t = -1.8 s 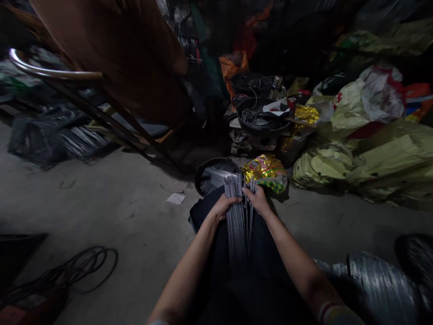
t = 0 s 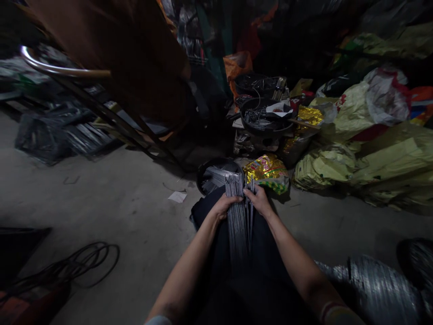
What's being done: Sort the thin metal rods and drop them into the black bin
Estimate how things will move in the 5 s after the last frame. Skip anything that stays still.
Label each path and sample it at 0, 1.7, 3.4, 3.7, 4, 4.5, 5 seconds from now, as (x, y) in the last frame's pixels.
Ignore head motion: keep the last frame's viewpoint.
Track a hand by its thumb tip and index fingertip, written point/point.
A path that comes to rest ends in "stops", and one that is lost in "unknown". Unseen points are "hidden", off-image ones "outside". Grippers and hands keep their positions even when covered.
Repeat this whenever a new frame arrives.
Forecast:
bundle of thin metal rods: (239, 219) (181, 222) hidden hidden hidden (179, 210) (205, 240)
handful of thin silver rods: hidden (224, 172) (218, 174) (216, 174) (214, 168) (219, 168) (247, 206)
left hand: (242, 200)/(243, 192) (181, 212)/(184, 211) unknown
right hand: (244, 189)/(244, 189) (238, 181)/(240, 178) (230, 186)/(230, 179) (229, 185)/(229, 181) (226, 181)/(227, 179) (233, 187)/(235, 186) (268, 246)/(263, 233)

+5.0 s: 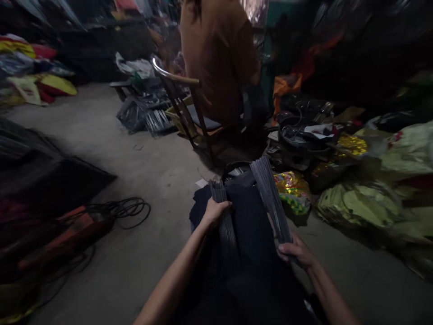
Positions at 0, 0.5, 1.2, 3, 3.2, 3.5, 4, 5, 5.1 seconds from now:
bundle of thin metal rods: (225, 221) (240, 232) (225, 210) (226, 206) (230, 211) (234, 220) (238, 213) (240, 205) (239, 207)
handful of thin silver rods: (271, 202) (258, 219) hidden hidden hidden hidden hidden hidden hidden
left hand: (231, 203)/(225, 201) (241, 205)/(232, 199) (226, 197)/(228, 188) (244, 212)/(248, 203) (247, 220)/(251, 207) (253, 240)/(253, 209) (255, 227)/(253, 205) (256, 218)/(255, 204) (254, 218)/(253, 205)
right hand: (279, 247)/(276, 236) (266, 264)/(264, 250) (232, 254)/(234, 240) (226, 184)/(214, 168) (223, 198)/(219, 183) (232, 206)/(222, 195) (237, 202)/(230, 185) (241, 194)/(239, 181) (241, 197)/(240, 183)

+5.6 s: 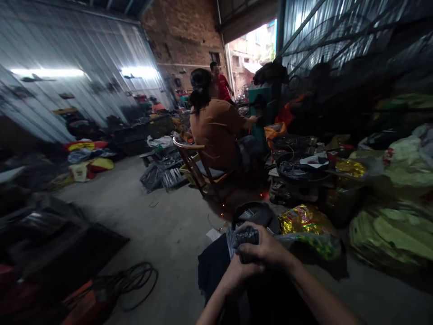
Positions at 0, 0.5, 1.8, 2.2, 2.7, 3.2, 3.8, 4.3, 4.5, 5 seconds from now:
left hand: (264, 268)/(262, 245) (266, 271)/(263, 248) (259, 247)/(256, 236) stops
right hand: (240, 248)/(237, 232) (243, 248)/(233, 243) (255, 237)/(257, 232) (256, 234)/(260, 237) (256, 234)/(259, 236) (253, 232)/(257, 234) stops

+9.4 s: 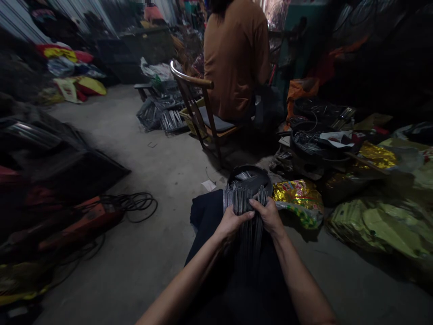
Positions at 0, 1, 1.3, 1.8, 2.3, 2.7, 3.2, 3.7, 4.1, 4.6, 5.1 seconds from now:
left hand: (256, 213)/(253, 201) (255, 215)/(252, 203) (255, 214)/(251, 204) (252, 212)/(250, 204) (250, 214)/(248, 206) (250, 216)/(248, 208) (253, 214)/(250, 206) (248, 216)/(248, 209) (250, 217)/(248, 208) (251, 215)/(249, 207) (248, 215)/(246, 210)

